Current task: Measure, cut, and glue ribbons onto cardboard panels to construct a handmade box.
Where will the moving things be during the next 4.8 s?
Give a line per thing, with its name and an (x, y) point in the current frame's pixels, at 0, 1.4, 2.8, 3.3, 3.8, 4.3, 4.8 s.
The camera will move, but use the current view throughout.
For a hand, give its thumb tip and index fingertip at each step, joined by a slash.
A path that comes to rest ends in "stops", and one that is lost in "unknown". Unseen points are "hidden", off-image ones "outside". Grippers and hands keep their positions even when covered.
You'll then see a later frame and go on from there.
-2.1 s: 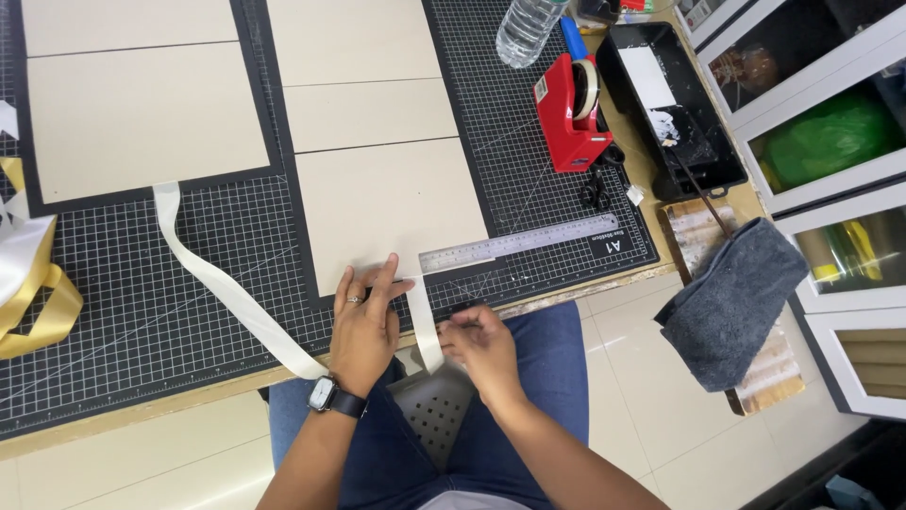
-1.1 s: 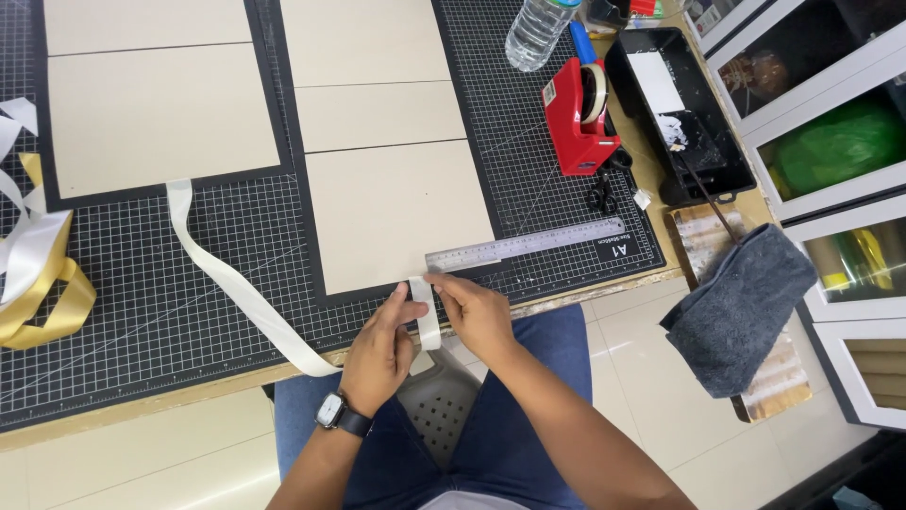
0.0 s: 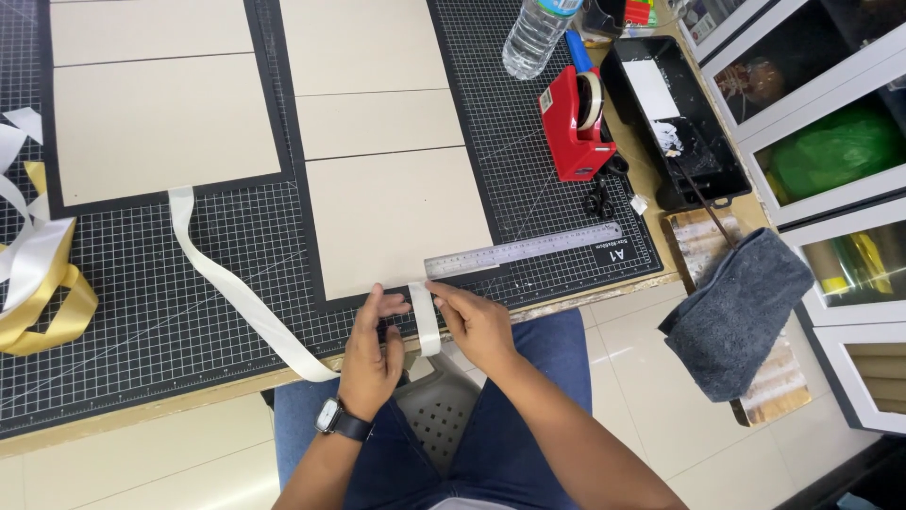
steel ruler: (524, 249) (524, 249) (524, 249) (520, 251) (526, 218) stops
piece of clear tape: hidden hidden (600, 157) (555, 190) (496, 232) (416, 290) (415, 299)
left hand: (387, 331)/(374, 284) (382, 331)/(368, 291) (385, 330)/(372, 288) (385, 325)/(375, 287) (385, 326)/(379, 279) (409, 303)/(409, 278) (404, 309)/(397, 248)
right hand: (436, 297)/(430, 293) (590, 137)/(595, 141) (598, 161)/(603, 175) (573, 201)/(582, 189) (511, 229)/(520, 196) (450, 279)/(422, 306) (439, 289)/(420, 313)

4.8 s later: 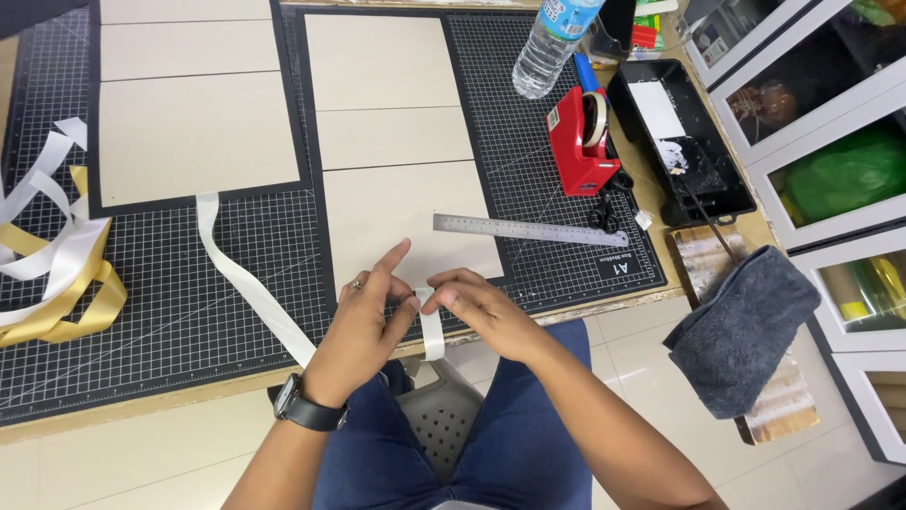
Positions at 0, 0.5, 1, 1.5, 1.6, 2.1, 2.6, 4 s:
left hand: (411, 307)/(406, 249) (412, 314)/(402, 249) (416, 313)/(419, 252) (399, 303)/(365, 236) (400, 300)/(367, 237) (407, 290)/(381, 245) (408, 292)/(383, 244) (419, 287)/(361, 246)
right hand: (444, 287)/(426, 312) (443, 293)/(427, 318) (447, 271)/(436, 282) (437, 293)/(429, 288) (431, 299)/(432, 296) (436, 284)/(441, 280) (435, 285)/(439, 282) (431, 290)/(449, 260)

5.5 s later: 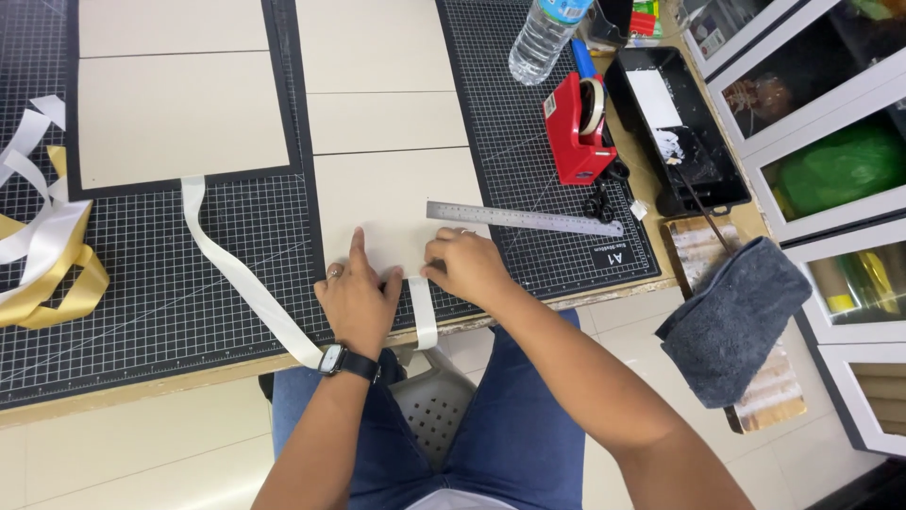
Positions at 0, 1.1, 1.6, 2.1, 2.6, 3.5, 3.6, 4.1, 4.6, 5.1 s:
left hand: (397, 273)/(358, 234) (397, 273)/(361, 234) (399, 271)/(361, 233) (411, 272)/(363, 230) (403, 273)/(358, 232) (397, 273)/(358, 233) (397, 272)/(358, 233) (389, 275)/(354, 235) (362, 328)/(340, 289) (326, 348)/(313, 317)
right hand: (428, 270)/(427, 264) (437, 264)/(433, 275) (434, 265)/(430, 275) (430, 265)/(427, 265) (425, 274)/(433, 260) (427, 280)/(425, 281) (427, 280)/(425, 283) (447, 270)/(432, 269) (456, 318)/(423, 305) (531, 232)/(535, 208)

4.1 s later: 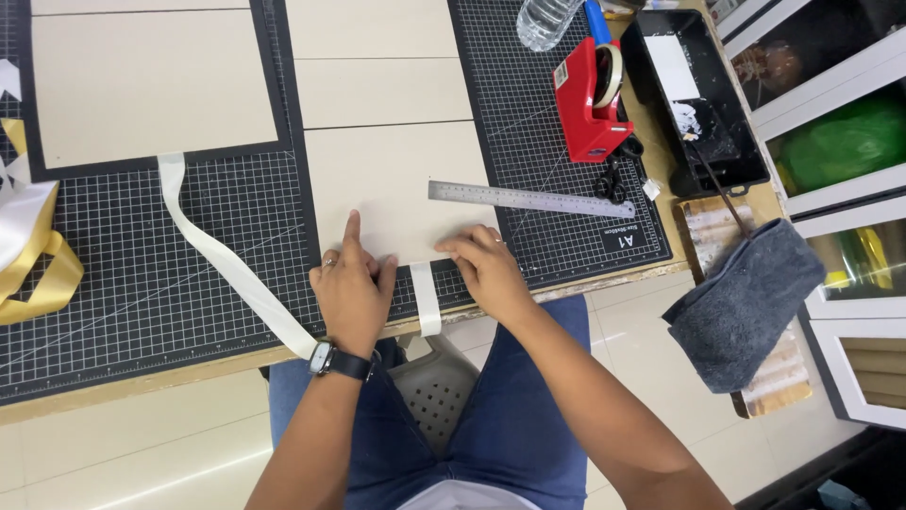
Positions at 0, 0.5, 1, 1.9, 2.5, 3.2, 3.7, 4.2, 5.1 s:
black-edged cardboard panel: (385, 106) (385, 106) (385, 106) (385, 106) (385, 121) (325, 226) (346, 288) (287, 18) (392, 117)
cream satin ribbon: (426, 302) (426, 302) (426, 302) (426, 302) (407, 317) (359, 360) (275, 437) outside outside
steel ruler: (531, 200) (531, 200) (533, 199) (566, 166) (566, 166) (566, 166) (566, 166) (566, 166) (573, 170)
left hand: (389, 260)/(352, 218) (362, 320)/(338, 280) (324, 342)/(309, 307) (326, 283)/(307, 258) (265, 257)/(221, 254) (82, 476)/(56, 471) unknown
right hand: (451, 255)/(435, 254) (460, 306)/(426, 292) (540, 214)/(544, 188) (459, 231)/(493, 192) (483, 220)/(497, 208) (355, 249)/(315, 115) (358, 296)/(359, 271) outside (506, 116)/(516, 104)

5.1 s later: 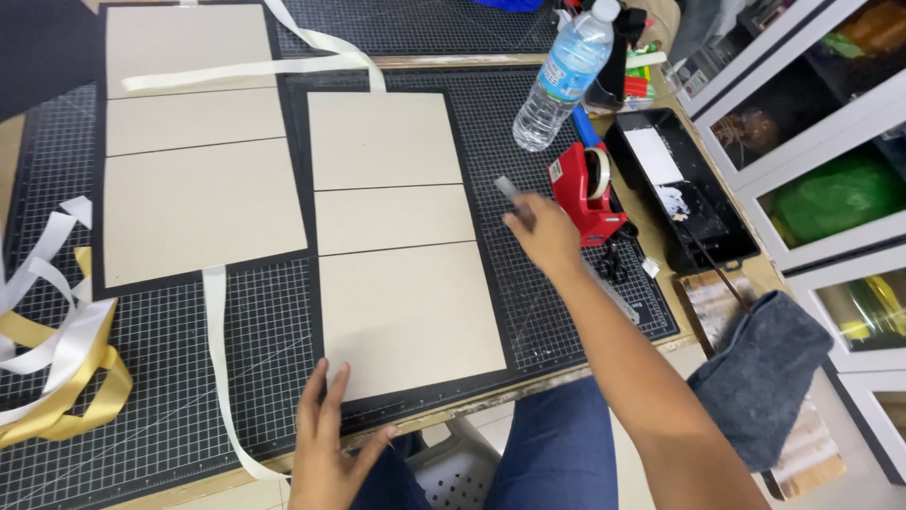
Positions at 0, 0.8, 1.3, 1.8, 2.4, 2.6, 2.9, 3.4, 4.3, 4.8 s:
steel ruler: (573, 258) (562, 266) (577, 281) (597, 279) (526, 333) (520, 334) (535, 329) (539, 329) stops
left hand: (390, 434)/(345, 370) (397, 399)/(345, 346) (420, 380)/(373, 330) (394, 367)/(390, 356) (440, 362)/(437, 338) (450, 358)/(445, 344) (463, 358)/(455, 346) stops
right hand: (508, 215)/(516, 203) (590, 338)/(598, 321) (616, 371)/(622, 337) (662, 349)/(659, 336) (597, 310)/(601, 294) (561, 336)/(562, 309) (566, 328)/(562, 309) (559, 333)/(560, 313) stops

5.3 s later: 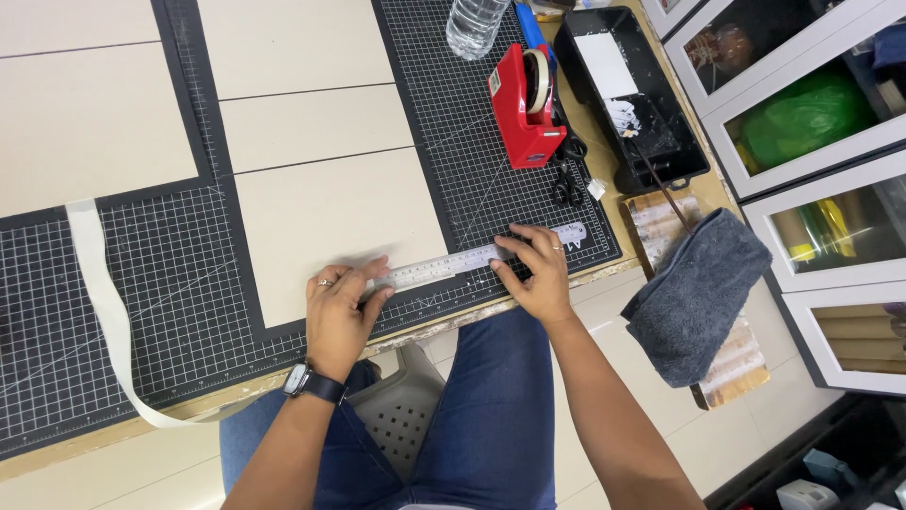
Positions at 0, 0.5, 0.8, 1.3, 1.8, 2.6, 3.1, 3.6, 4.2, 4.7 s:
left hand: (392, 288)/(383, 278) (389, 289)/(382, 277) (390, 289)/(382, 276) (388, 286)/(381, 273) (389, 287)/(381, 273) (390, 288)/(382, 270) (385, 283)/(380, 267) (260, 314)/(272, 305) outside outside
right hand: (492, 260)/(495, 239) (492, 260)/(495, 239) (492, 261)/(495, 237) (492, 261)/(495, 236) (492, 260)/(495, 237) (493, 259)/(496, 234) (496, 257)/(502, 228) (502, 255)/(511, 225) (506, 251)/(524, 221) (508, 250)/(528, 221)

